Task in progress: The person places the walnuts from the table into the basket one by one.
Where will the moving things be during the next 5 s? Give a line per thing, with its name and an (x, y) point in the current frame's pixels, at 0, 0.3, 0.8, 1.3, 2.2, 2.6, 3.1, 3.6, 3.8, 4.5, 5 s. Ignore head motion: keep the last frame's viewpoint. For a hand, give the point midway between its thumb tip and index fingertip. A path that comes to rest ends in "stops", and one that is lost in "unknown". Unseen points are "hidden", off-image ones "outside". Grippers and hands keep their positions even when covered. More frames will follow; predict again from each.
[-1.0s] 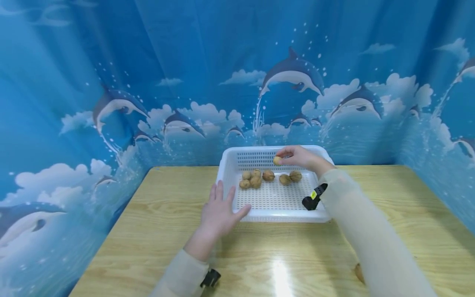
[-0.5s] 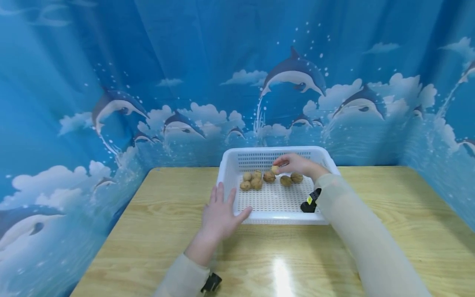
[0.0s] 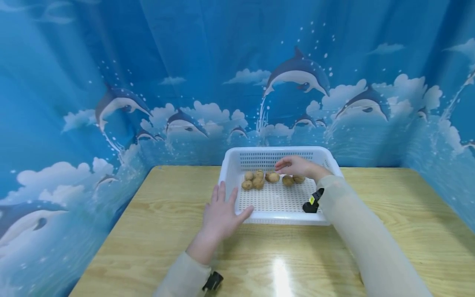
large oval walnut: (369, 279) (369, 279) (369, 279) (369, 279) (369, 279) (369, 279) (369, 279) (370, 281) (370, 278) (359, 246) (342, 216)
right hand: (276, 169) (279, 163) (299, 154) (321, 169) (361, 216) (371, 246) (368, 269) (369, 279) (369, 276) (358, 244) (344, 213)

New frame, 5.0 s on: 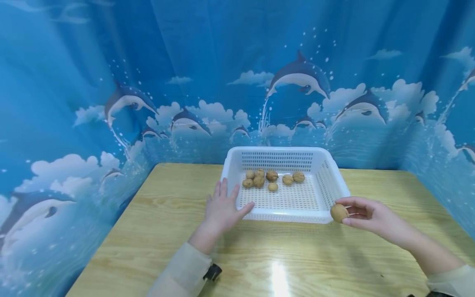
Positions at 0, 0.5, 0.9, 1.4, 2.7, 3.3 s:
large oval walnut: (339, 213) (324, 182) (313, 169) (309, 160) (290, 164) (283, 186)
right hand: (341, 210) (325, 181) (313, 168) (307, 158) (289, 164) (283, 175)

